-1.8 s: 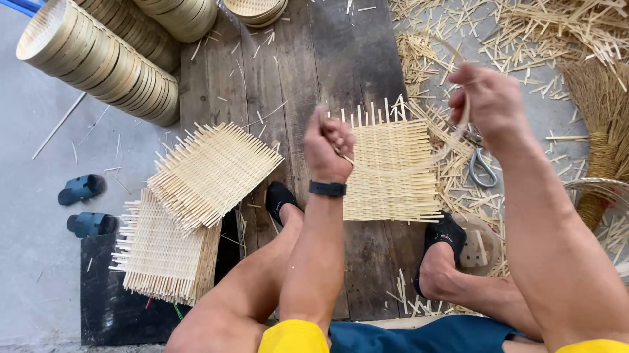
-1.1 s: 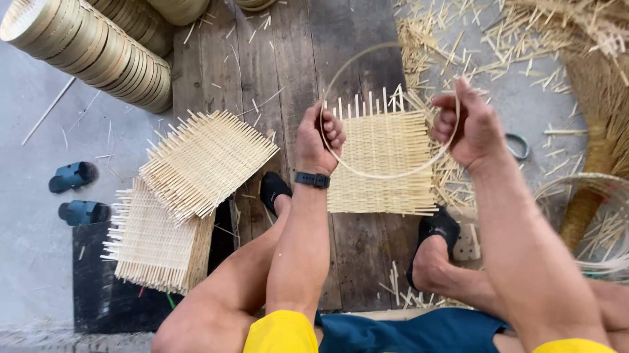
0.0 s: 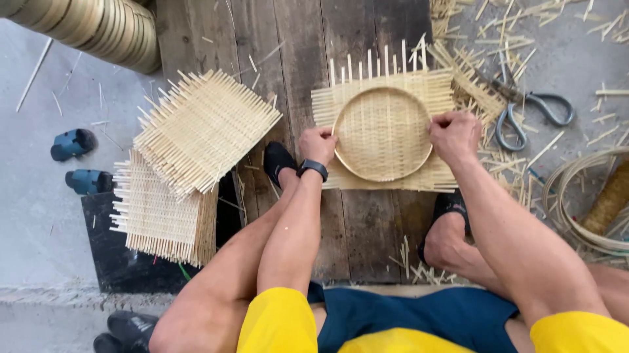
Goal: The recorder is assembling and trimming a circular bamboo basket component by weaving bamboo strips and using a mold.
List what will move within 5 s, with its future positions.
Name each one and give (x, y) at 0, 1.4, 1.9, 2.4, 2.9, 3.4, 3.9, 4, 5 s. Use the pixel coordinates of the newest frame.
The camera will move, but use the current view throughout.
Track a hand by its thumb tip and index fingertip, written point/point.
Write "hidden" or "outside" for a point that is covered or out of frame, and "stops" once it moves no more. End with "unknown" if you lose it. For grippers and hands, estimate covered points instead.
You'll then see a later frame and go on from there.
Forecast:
thin bamboo hoop: (382, 133) (386, 137) (392, 132) (390, 133) (386, 136) (385, 143) (376, 130) (378, 118) (395, 129)
woven bamboo mat: (384, 131) (384, 131) (389, 116) (390, 121) (388, 129) (386, 137) (379, 129) (382, 117) (403, 123)
large metal scissors: (518, 98) (518, 98) (518, 98) (518, 98) (518, 98) (518, 98) (518, 98) (518, 98) (494, 147)
left hand: (336, 135)/(334, 129) (338, 138)/(336, 132) (375, 87)/(377, 84) (380, 84)/(378, 87) (377, 87)/(371, 101) (351, 98)/(350, 117) (356, 92)/(354, 101) (364, 90)/(356, 98) (422, 143)/(397, 103)
right hand: (430, 125)/(434, 122) (429, 131)/(439, 126) (372, 166)/(364, 137) (390, 89)/(390, 86) (399, 91)/(397, 91) (400, 93)/(395, 101) (537, 77)/(551, 68) (549, 99)/(559, 93) (486, 149)/(491, 156)

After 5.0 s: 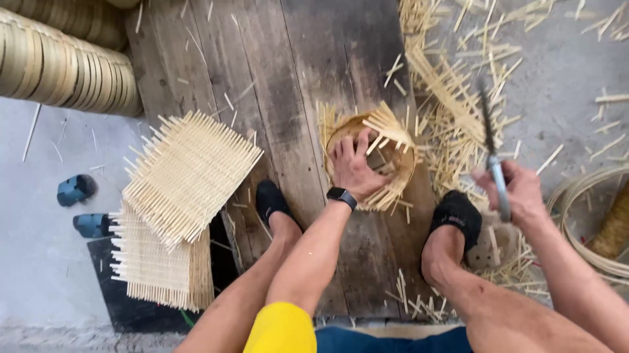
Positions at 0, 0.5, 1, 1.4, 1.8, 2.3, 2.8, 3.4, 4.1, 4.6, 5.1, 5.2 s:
thin bamboo hoop: (371, 159) (372, 155) (369, 163) (369, 152) (379, 156) (385, 160) (382, 165) (380, 163) (379, 163) (378, 166) stops
woven bamboo mat: (371, 159) (372, 155) (369, 161) (369, 150) (381, 155) (386, 160) (381, 168) (378, 163) stops
round wooden mold: (378, 161) (379, 156) (372, 159) (369, 150) (383, 155) (387, 160) (384, 167) (382, 162) (384, 161) (381, 165) stops
large metal scissors: (493, 160) (440, 158) (447, 148) (431, 153) (442, 146) (444, 132) (442, 134) (449, 132) (438, 133) (445, 135) (447, 133) (440, 137)
woven bamboo offcut strip: hidden hidden hidden hidden hidden hidden (392, 217) (387, 126) (405, 124) (457, 111) (451, 98) (448, 101)
left hand: (402, 170)/(371, 131) (404, 168)/(367, 129) (396, 160)/(368, 140) (382, 167)/(366, 135) (389, 176)/(364, 129) (385, 184)/(374, 131) (375, 197)/(389, 143) (380, 188)/(369, 131) (394, 175)/(350, 132) (385, 186)/(358, 134) (395, 189)/(379, 136) (395, 186)/(385, 138)
right hand: (479, 166)/(489, 172) (428, 184)/(441, 195) (438, 161)/(455, 165) (425, 171)/(439, 187) (446, 163)/(474, 146) (452, 145)/(483, 131) (458, 138)/(475, 131) (467, 143)/(483, 133) (447, 147)/(471, 122) (470, 136)/(471, 126) (463, 149)/(474, 148) (443, 154)/(472, 133)

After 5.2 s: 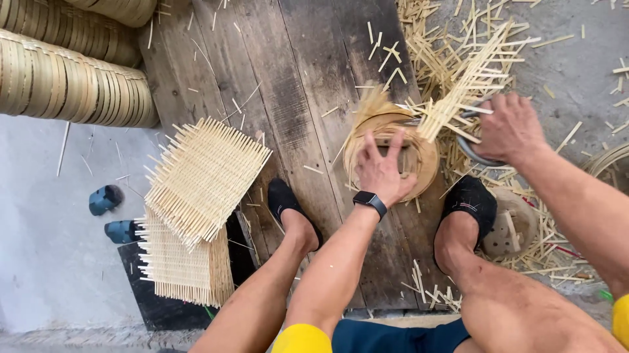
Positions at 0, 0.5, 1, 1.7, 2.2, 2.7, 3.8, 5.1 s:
thin bamboo hoop: (392, 157) (396, 155) (394, 156) (395, 159) (408, 160) (410, 161) (391, 156) (364, 162)
woven bamboo mat: (392, 156) (396, 155) (394, 156) (395, 159) (408, 160) (410, 161) (391, 158) (364, 162)
round wooden mold: (394, 156) (401, 155) (398, 155) (396, 160) (406, 163) (408, 163) (390, 156) (490, 138)
large metal scissors: (459, 122) (451, 126) (454, 121) (525, 72) (550, 77) stops
woven bamboo offcut strip: (466, 83) (463, 79) (471, 73) (479, 44) (504, 37) stops
left hand: (414, 175)/(401, 127) (405, 173)/(391, 123) (386, 178)/(413, 136) (377, 144)/(382, 124) (389, 114)/(383, 116) (359, 158)/(355, 164) (363, 174)/(364, 170) (319, 148)/(331, 155)
right hand: (465, 140)/(496, 116) (459, 127)/(491, 111) (464, 132)/(489, 118) (508, 104)/(541, 108) (441, 135)/(443, 137) (450, 164)/(454, 167) (436, 162)/(459, 140) (503, 158)/(484, 141)

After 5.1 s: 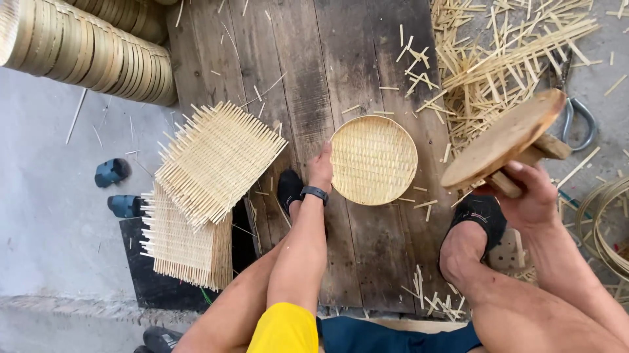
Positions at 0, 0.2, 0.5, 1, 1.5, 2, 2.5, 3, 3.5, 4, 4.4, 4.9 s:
thin bamboo hoop: (372, 160) (378, 170) outside hidden hidden hidden hidden hidden hidden hidden hidden hidden
woven bamboo mat: (372, 160) (378, 170) outside hidden hidden hidden hidden hidden hidden hidden hidden hidden
round wooden mold: (507, 142) (515, 150) (527, 162) (446, 167) (402, 158) (396, 151) hidden hidden hidden hidden hidden hidden
woven bamboo mat: (220, 163) (220, 163) (220, 163) (220, 163) (214, 160) (197, 102) (400, 157) (418, 149) (415, 166) stops
left hand: (327, 142)/(337, 151) (339, 162)/(340, 163) (305, 41)/(315, 40) (424, 161)/(436, 174) (272, 160)/(252, 138) (239, 124)/(237, 106) (358, 158)/(329, 140) (357, 164)/(356, 154) (331, 139)/(303, 131) (353, 114)/(324, 91) (360, 124)/(347, 108) (456, 166)/(454, 146)
right hand: (513, 166)/(495, 149) (525, 173)/(509, 161) (539, 186)/(529, 173) (485, 175)/(463, 167) (441, 173)/(434, 177) (473, 138)/(462, 136) (450, 157)/(454, 146) (591, 143)/(615, 139) outside outside outside outside

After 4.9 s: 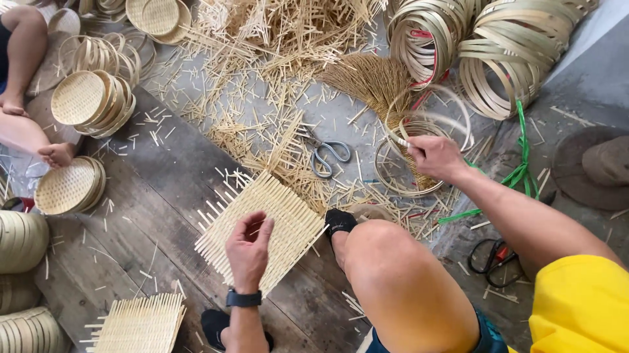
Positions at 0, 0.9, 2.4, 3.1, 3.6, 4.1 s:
thin bamboo hoop: (429, 123) (329, 180) (212, 211) (224, 213) (256, 238) (275, 241)
wider bamboo hoop: (418, 155) (435, 162) hidden (420, 179) stops
left hand: (268, 222)/(262, 214) (278, 192)/(285, 185) (155, 257)/(174, 240) (168, 247)/(182, 252) (214, 261)/(213, 252) (246, 266)/(241, 265)
right hand: (410, 148)/(407, 141) (473, 142)/(461, 146) (223, 171)/(236, 172) (263, 172)/(256, 180) (280, 204)/(280, 196) (294, 215)/(294, 207)

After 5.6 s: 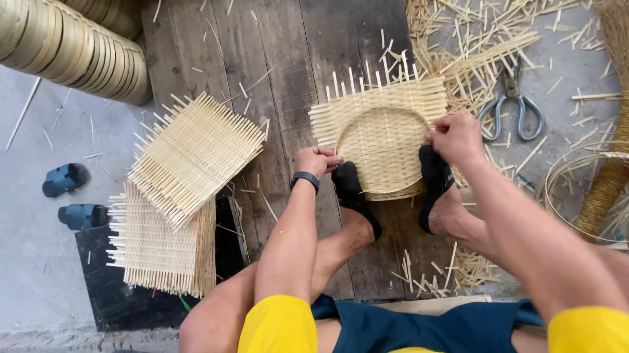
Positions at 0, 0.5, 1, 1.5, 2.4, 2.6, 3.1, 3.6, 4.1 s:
woven bamboo mat: (380, 137) (386, 130) (386, 132) (387, 133) (391, 131) (389, 130) (386, 147) (383, 157) (380, 164)
thin bamboo hoop: (383, 150) (387, 145) (388, 148) (390, 145) (390, 148) (391, 149) (384, 155) (382, 160) (380, 165)
left hand: (337, 156)/(333, 154) (369, 103)/(368, 94) (368, 105)/(367, 97) (369, 104)/(369, 102) (366, 105)/(365, 105) (368, 106)/(367, 107) (367, 109)/(367, 108) (361, 109)/(355, 119) (360, 111)/(350, 117)
right hand: (427, 133)/(435, 124) (391, 185)/(390, 178) (391, 186)/(396, 174) (405, 187)/(404, 181) (370, 194)/(368, 154) (365, 191)/(361, 167) (379, 110)/(376, 108) (383, 109)/(384, 104) (382, 96)/(378, 92)

